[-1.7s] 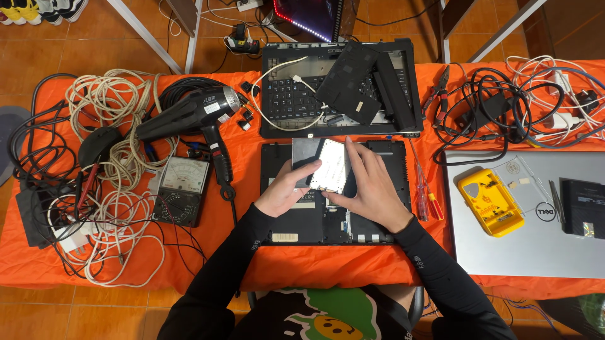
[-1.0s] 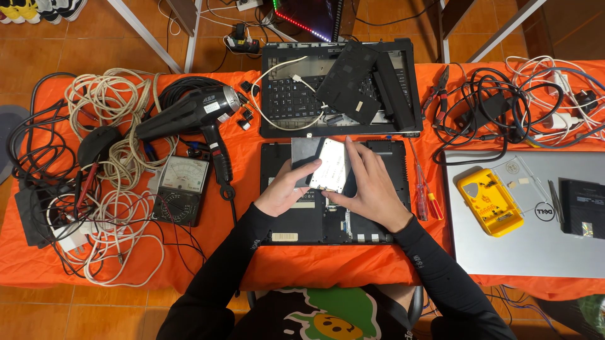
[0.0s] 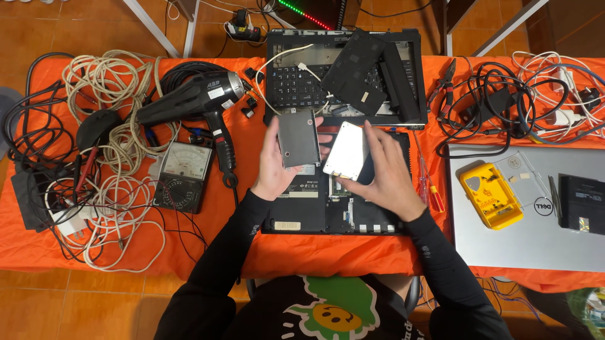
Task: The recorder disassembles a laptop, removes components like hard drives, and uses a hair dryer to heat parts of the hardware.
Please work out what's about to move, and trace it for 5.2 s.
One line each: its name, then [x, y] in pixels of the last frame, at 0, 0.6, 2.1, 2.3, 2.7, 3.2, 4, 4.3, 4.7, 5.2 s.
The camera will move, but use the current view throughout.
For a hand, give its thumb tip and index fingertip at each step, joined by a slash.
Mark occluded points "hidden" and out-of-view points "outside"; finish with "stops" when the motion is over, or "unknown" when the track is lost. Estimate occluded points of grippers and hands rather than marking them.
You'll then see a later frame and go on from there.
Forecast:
dark grey metal drive caddy: [298, 138] [282, 129] [133, 129] [137, 126] [204, 106] [250, 117] [246, 122] [249, 121] stops
silver SSD with white label: [347, 151] [375, 172] [378, 167] stops
black hair dryer: [198, 98] [198, 98] [212, 87] [243, 80] [317, 105] [341, 123] [338, 130] [341, 130] [335, 132] [333, 131]
left hand: [273, 119]/[319, 118] [252, 111]/[298, 103] [96, 145]/[110, 100] [100, 140]/[119, 97] [169, 106]/[202, 79] [224, 116]/[240, 97] [222, 119]/[250, 104] [226, 120]/[245, 102] [229, 122]/[240, 104] [226, 114]/[257, 101]
right hand: [339, 182]/[372, 121] [367, 199]/[391, 148] [221, 118]/[228, 113] [249, 127]/[259, 107] [317, 152]/[319, 144] [340, 168]/[342, 152] [337, 173]/[339, 169] [339, 173]/[336, 158] [335, 174]/[332, 161] [335, 174]/[331, 160]

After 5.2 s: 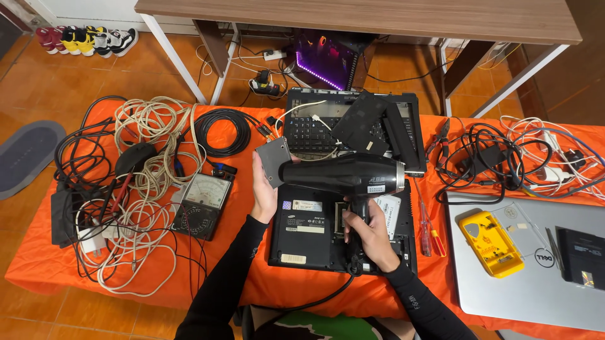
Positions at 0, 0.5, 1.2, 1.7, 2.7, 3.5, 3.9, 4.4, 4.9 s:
black hair dryer: [348, 176] [351, 176] [350, 178] [349, 179] [349, 180] [364, 172] [363, 172] [361, 172] [357, 186]
left hand: [253, 155]/[280, 145] [253, 157]/[272, 146] [255, 160]/[276, 149] [258, 160]/[278, 153] [257, 160]/[277, 152] [256, 159]/[276, 151] [257, 159]/[275, 150] [256, 161]/[265, 151] [247, 155]/[277, 148]
right hand: [348, 215]/[344, 201] [349, 216]/[347, 202] [345, 217]/[344, 204] [344, 219]/[343, 206] [343, 220]/[345, 211] [357, 212]/[356, 197] [356, 212]/[355, 197] [354, 213]/[353, 198] [354, 223]/[355, 228]

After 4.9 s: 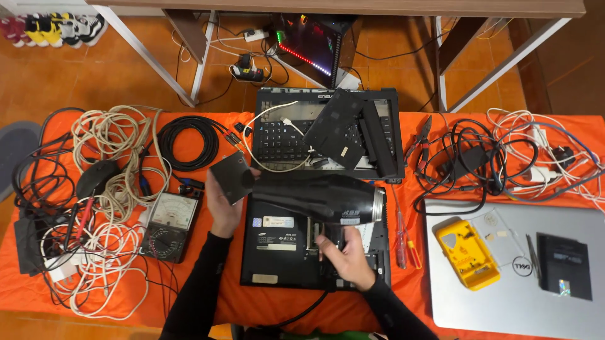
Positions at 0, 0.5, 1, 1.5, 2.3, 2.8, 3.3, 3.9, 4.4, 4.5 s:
dark grey metal drive caddy: [233, 177] [233, 179] [236, 175] [244, 174] [248, 174] [247, 176] [242, 179] [243, 175] [254, 173] [255, 172]
left hand: [208, 172]/[241, 161] [206, 174]/[242, 162] [212, 170]/[240, 158] [221, 172]/[244, 159] [226, 173]/[246, 160] [225, 173]/[249, 160] [221, 173]/[255, 166] [221, 175]/[242, 162] [251, 187]/[241, 163] [241, 178]/[243, 161]
right hand: [319, 239]/[321, 244] [323, 243]/[321, 236] [314, 237]/[316, 238] [316, 237]/[318, 226] [319, 238]/[321, 223] [320, 238]/[322, 225] [321, 239]/[323, 240] [316, 238]/[317, 243] [315, 235]/[320, 229] [316, 235]/[320, 231]

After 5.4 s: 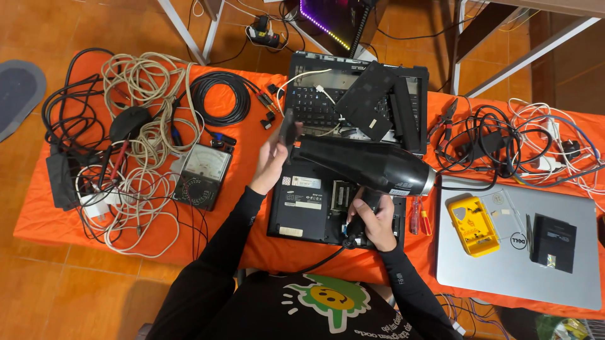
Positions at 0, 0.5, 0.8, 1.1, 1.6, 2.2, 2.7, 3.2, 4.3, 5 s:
dark grey metal drive caddy: [287, 132] [288, 137] [286, 133] [278, 132] [277, 129] [272, 128] [272, 125] [273, 125] [276, 124] [278, 128]
black hair dryer: [370, 165] [377, 163] [371, 162] [369, 163] [365, 164] [364, 164] [365, 164] [366, 163] [363, 161] [359, 156]
left hand: [283, 145]/[296, 122] [300, 156]/[290, 115] [278, 142]/[289, 115] [265, 135]/[273, 105] [274, 140]/[270, 111] [271, 135]/[263, 111] [266, 136]/[261, 106] [267, 136]/[262, 103] [266, 134]/[276, 109] [267, 135]/[278, 109]

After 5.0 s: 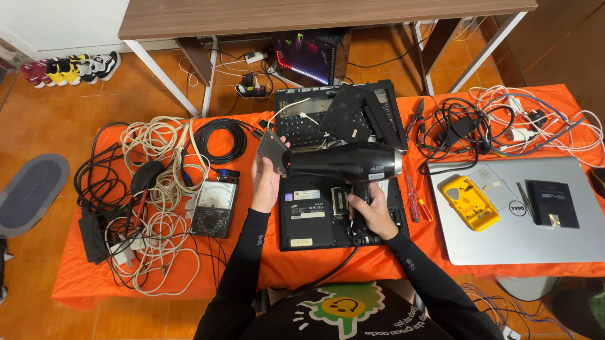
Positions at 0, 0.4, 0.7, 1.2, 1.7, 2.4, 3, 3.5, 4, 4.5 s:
left hand: [265, 158]/[271, 137] [262, 155]/[270, 136] [263, 154]/[273, 135] [268, 154]/[276, 138] [268, 154]/[277, 137] [267, 153]/[277, 137] [267, 153]/[277, 138] [271, 154]/[272, 134] [273, 153]/[276, 134] [279, 155]/[273, 134]

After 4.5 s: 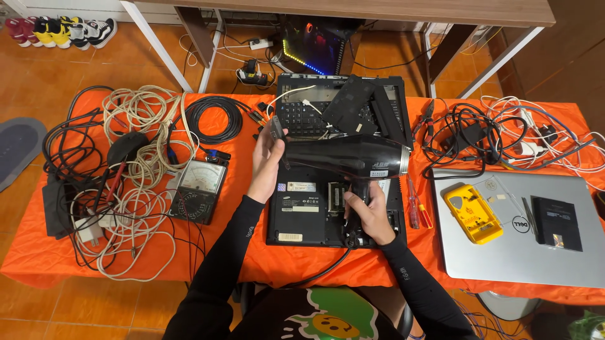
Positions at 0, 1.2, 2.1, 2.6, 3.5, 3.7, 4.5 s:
left hand: [280, 141]/[275, 119] [268, 137]/[285, 127] [284, 146]/[272, 122] [275, 139]/[265, 116] [276, 140]/[284, 119] [272, 139]/[285, 121] [245, 132]/[261, 118]

